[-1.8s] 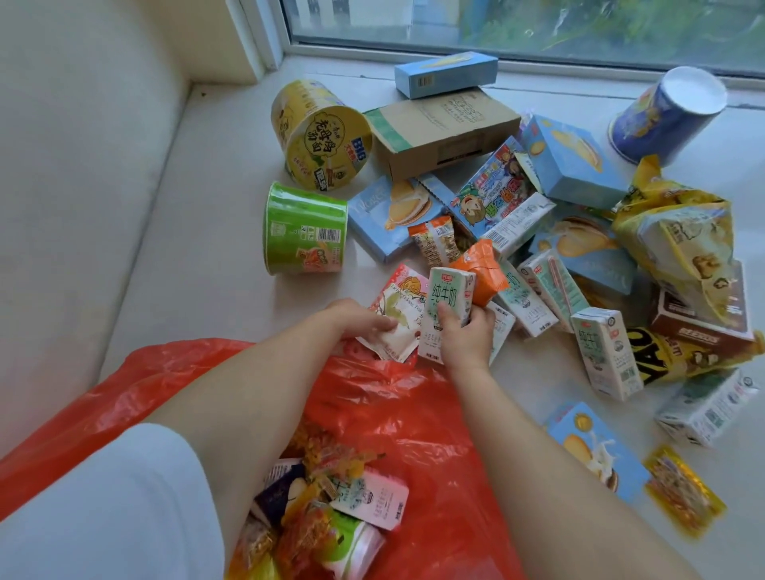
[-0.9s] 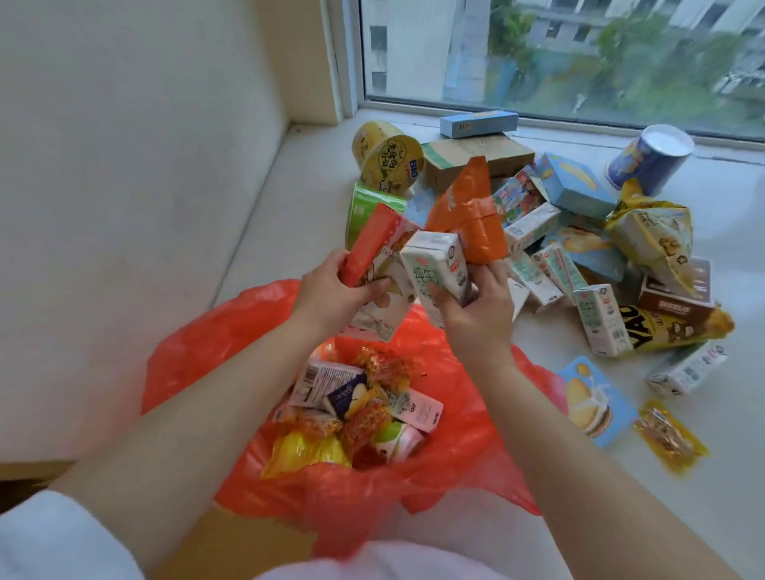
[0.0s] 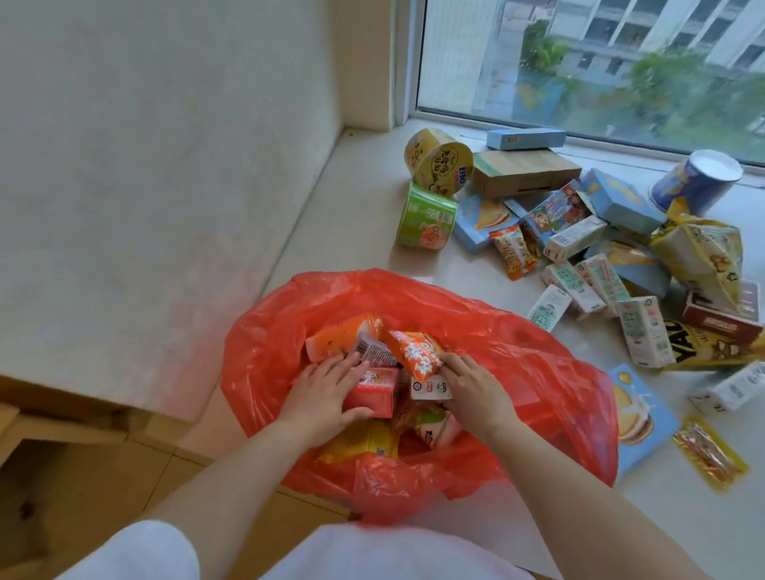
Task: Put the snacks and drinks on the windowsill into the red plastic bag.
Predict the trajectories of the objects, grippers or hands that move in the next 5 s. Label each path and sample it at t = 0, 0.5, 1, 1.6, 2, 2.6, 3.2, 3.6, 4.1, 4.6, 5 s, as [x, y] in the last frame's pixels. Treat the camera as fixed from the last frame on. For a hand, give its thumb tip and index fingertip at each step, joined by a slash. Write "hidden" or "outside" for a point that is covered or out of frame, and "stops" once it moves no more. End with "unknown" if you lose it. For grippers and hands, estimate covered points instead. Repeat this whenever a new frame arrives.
pink snack box: [371, 392] [319, 392] stops
white milk carton: [430, 386] [429, 391] [450, 386] [475, 379] stops
blue biscuit box: [636, 415] [636, 415] [636, 415] [630, 421] [603, 422] [631, 419] [650, 334] [649, 334] [645, 355] [663, 359] [609, 342]
clear yellow snack packet: [710, 452] [710, 452] [710, 452] [686, 439] [675, 442] [743, 402] [712, 382] [707, 382] [714, 405] [732, 379] [678, 346]
white milk carton: [732, 390] [732, 390] [732, 390] [732, 390] [732, 390] [732, 390] [732, 390] [726, 383] [728, 410] [748, 393] [695, 347]
white milk carton: [646, 331] [646, 331] [646, 331] [646, 331] [646, 331] [646, 331] hidden hidden hidden hidden [578, 318]
left hand: [378, 409]/[368, 356] [426, 377]/[415, 345] [601, 361]/[608, 317] [656, 421]/[636, 378] [635, 427]/[584, 367] [659, 397]/[630, 398] [675, 311]/[636, 321] [669, 317]/[627, 310] [672, 338]/[633, 334] [692, 349]/[674, 346] [647, 338]/[590, 319]
right hand: [456, 425]/[444, 388] [457, 397]/[445, 380] [687, 426]/[680, 415] [724, 439]/[724, 422] [694, 458]/[710, 451] [759, 399]/[750, 408] [727, 369]/[755, 393] [714, 363]/[714, 392] [723, 397]/[728, 411] [745, 383]/[751, 382] [696, 352]/[710, 332]

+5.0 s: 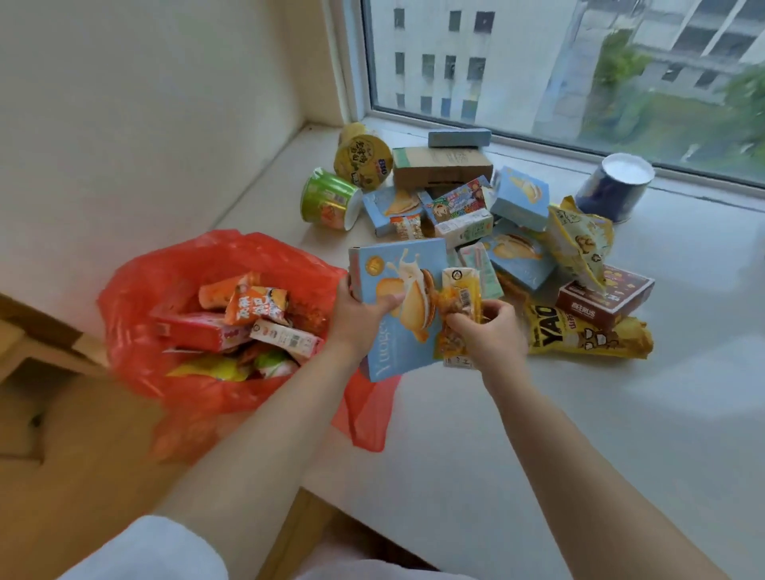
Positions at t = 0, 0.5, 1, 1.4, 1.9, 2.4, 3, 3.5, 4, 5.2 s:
red plastic bag: [233, 329] [233, 329] [233, 329] [233, 329] [233, 329] [272, 336] [267, 322] [271, 302] [293, 300] [324, 343]
blue biscuit box: [403, 305] [263, 305] [244, 354] [273, 346] [278, 344] [280, 356] stops
clear yellow snack packet: [458, 313] [294, 304] [263, 366] [282, 362] [305, 358] [328, 354] [328, 354] hidden hidden hidden
white milk carton: [463, 313] [309, 306] [278, 350] [297, 336] [320, 340] stops
white milk carton: [356, 275] [200, 278] [205, 310] hidden hidden hidden hidden hidden hidden hidden
small orange-and-white snack packet: [408, 226] [408, 226] [408, 226] [408, 226] [408, 226] [408, 226] [408, 226] [408, 226] [408, 226] [396, 239]
left hand: [401, 295]/[374, 280] [250, 296]/[224, 276] [225, 343]/[203, 306] [246, 337]/[215, 297] [251, 309]/[229, 279] [192, 286]/[200, 284] [183, 212]/[185, 206] [279, 238]/[299, 219] [284, 185]/[292, 187] [356, 207]/[345, 179]
right hand: [447, 313]/[476, 301] [282, 307]/[316, 295] [272, 371]/[284, 338] [310, 372]/[304, 347] [304, 313]/[310, 291] [380, 305]/[383, 312] [338, 252]/[353, 252] [337, 243]/[361, 218] [355, 214]/[351, 219] [389, 247]/[411, 245]

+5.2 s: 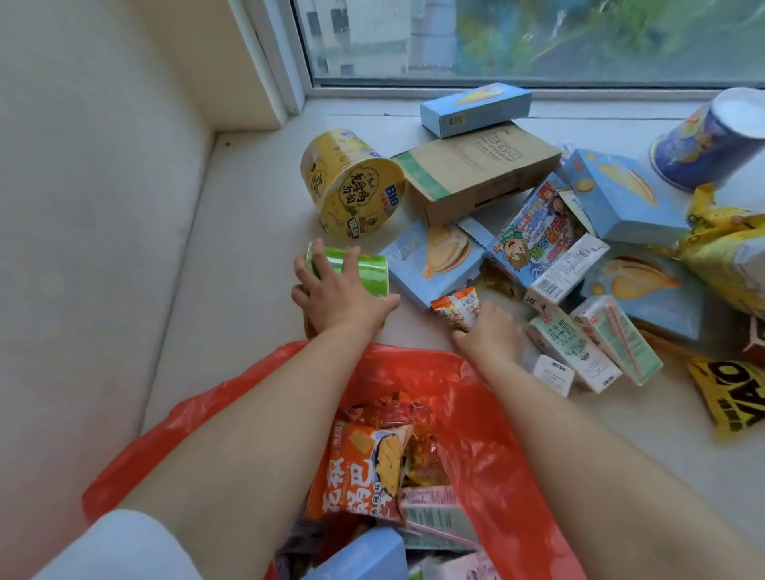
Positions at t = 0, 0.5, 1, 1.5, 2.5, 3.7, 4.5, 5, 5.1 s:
green noodle cup: [350, 275] [372, 292] [397, 257] [397, 254] [391, 289] [272, 517] [289, 534] [273, 526] [273, 526]
small orange-and-white snack packet: [458, 309] [503, 336] [462, 302] [456, 310] [475, 332] [385, 516] [384, 564] outside outside
left hand: [396, 292]/[354, 246] [413, 322]/[380, 267] [437, 287]/[413, 233] [439, 283]/[415, 230] [433, 326]/[418, 269] outside/[254, 524] [335, 574]/[318, 504] [391, 542]/[376, 485] [459, 535]/[455, 481]
right hand: [455, 327]/[482, 310] [495, 349]/[527, 338] [469, 314]/[482, 282] [462, 328]/[478, 287] [497, 349]/[498, 323] [418, 542]/[413, 480] outside/[385, 487] outside/[442, 562] outside/[506, 563]

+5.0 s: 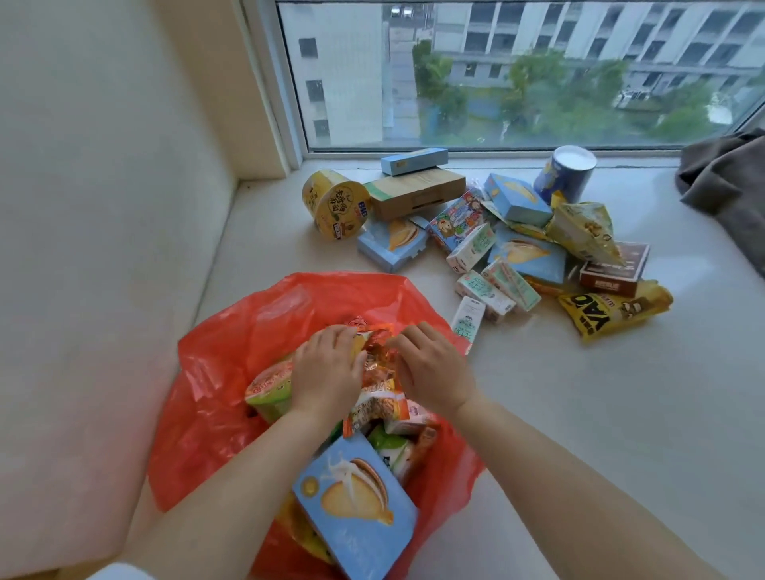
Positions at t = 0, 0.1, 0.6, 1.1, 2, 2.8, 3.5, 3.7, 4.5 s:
white milk carton: [467, 321] [467, 321] [467, 321] [461, 324] [451, 292] [496, 343] [409, 336] [332, 370] [317, 418]
white milk carton: [485, 293] [485, 293] [485, 293] [485, 293] [481, 294] [518, 340] [518, 348] stops
white milk carton: [512, 283] [512, 283] [512, 283] [512, 283] [501, 279] [547, 342] [445, 312] [378, 325] [331, 379]
small amber snack packet: [546, 287] [546, 287] [546, 287] [530, 279] [508, 286] [561, 335] [459, 293] [395, 304] [350, 395]
left hand: [362, 348]/[353, 328] [396, 326]/[394, 307] [502, 299]/[488, 283] [472, 347]/[442, 317] [482, 300]/[448, 310] [524, 357]/[499, 354] [420, 317]/[414, 321] [351, 373]/[329, 366] [321, 428]/[305, 390]
right hand: [398, 354]/[389, 351] [430, 340]/[421, 337] [560, 338]/[551, 331] [541, 294]/[536, 274] [502, 296]/[515, 280] [547, 348]/[544, 350] [429, 300]/[414, 304] [364, 313]/[364, 311] [354, 406]/[344, 359]

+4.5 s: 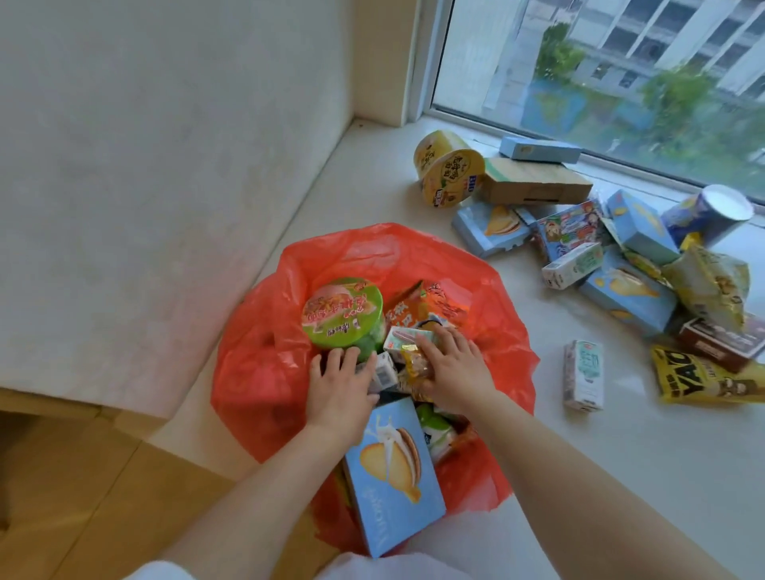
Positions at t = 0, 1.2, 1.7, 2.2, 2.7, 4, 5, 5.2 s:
red plastic bag: [371, 377] [371, 377] [371, 377] [371, 377] [371, 377] [371, 377] [374, 366] [365, 357]
white milk carton: [381, 372] [384, 327] stops
white milk carton: [406, 341] [370, 373] stops
yellow popcorn bag: [710, 285] [710, 285] [743, 270] [746, 283] outside [422, 372] [300, 425] [300, 425]
brown snack box: [723, 342] [723, 342] [729, 334] [730, 330] outside [471, 337] [364, 318] [295, 327]
left hand: [379, 382]/[374, 341] [696, 357]/[688, 324] [758, 308]/[751, 263] [697, 291]/[682, 269] [712, 319]/[666, 283] [422, 386]/[359, 337] [189, 292]/[189, 247] [200, 272]/[192, 223]
right hand: [416, 374]/[418, 326] [730, 383]/[725, 367] [750, 335]/[759, 355] [737, 332]/[741, 351] outside [451, 361]/[478, 352] [297, 396]/[319, 307] [266, 372]/[269, 320]

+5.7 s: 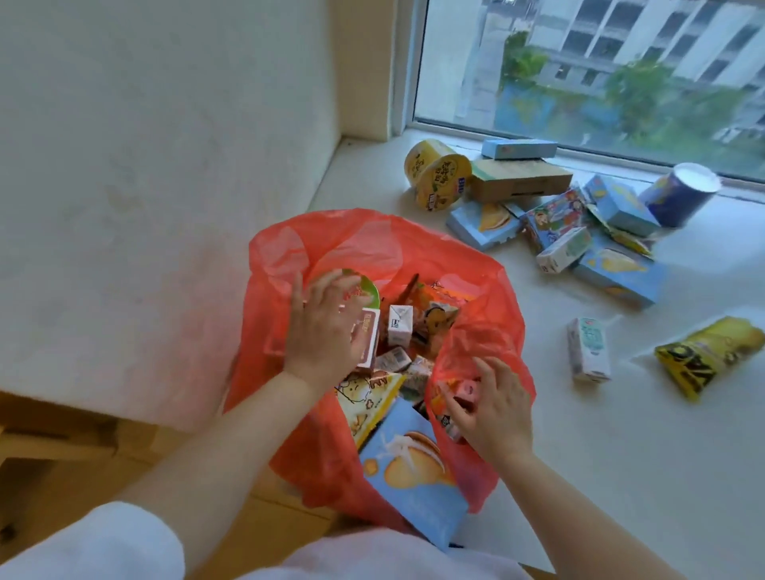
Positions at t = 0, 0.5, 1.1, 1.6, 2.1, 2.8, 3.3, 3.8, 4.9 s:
red plastic bag: [377, 359] [374, 357] [377, 347] [403, 338] [391, 315] stops
blue biscuit box: [412, 469] [420, 474] [427, 382] [461, 370] [421, 404] [421, 404] [421, 404] [421, 404] hidden
white milk carton: [588, 349] [588, 349] [588, 349] [588, 349] [588, 349] [588, 349] [594, 342] [573, 335] [577, 243]
yellow YAO chip bag: [710, 354] [710, 354] [710, 354] [710, 354] [710, 354] [710, 354] [715, 348] [692, 334] [599, 253]
left hand: [350, 324]/[356, 300] [441, 460]/[445, 403] [435, 368]/[411, 341] [452, 382]/[462, 345] [450, 355]/[451, 334] [528, 319]/[528, 303] [620, 350]/[575, 311] [587, 345]/[555, 328] [595, 247]/[564, 235]
right hand: [443, 397]/[471, 364] [488, 427]/[487, 424] [557, 367]/[546, 381] [648, 290]/[631, 308] [536, 322]/[537, 300] [544, 379]/[542, 375] [702, 344]/[722, 338] [680, 336]/[727, 332] [604, 255]/[607, 237]

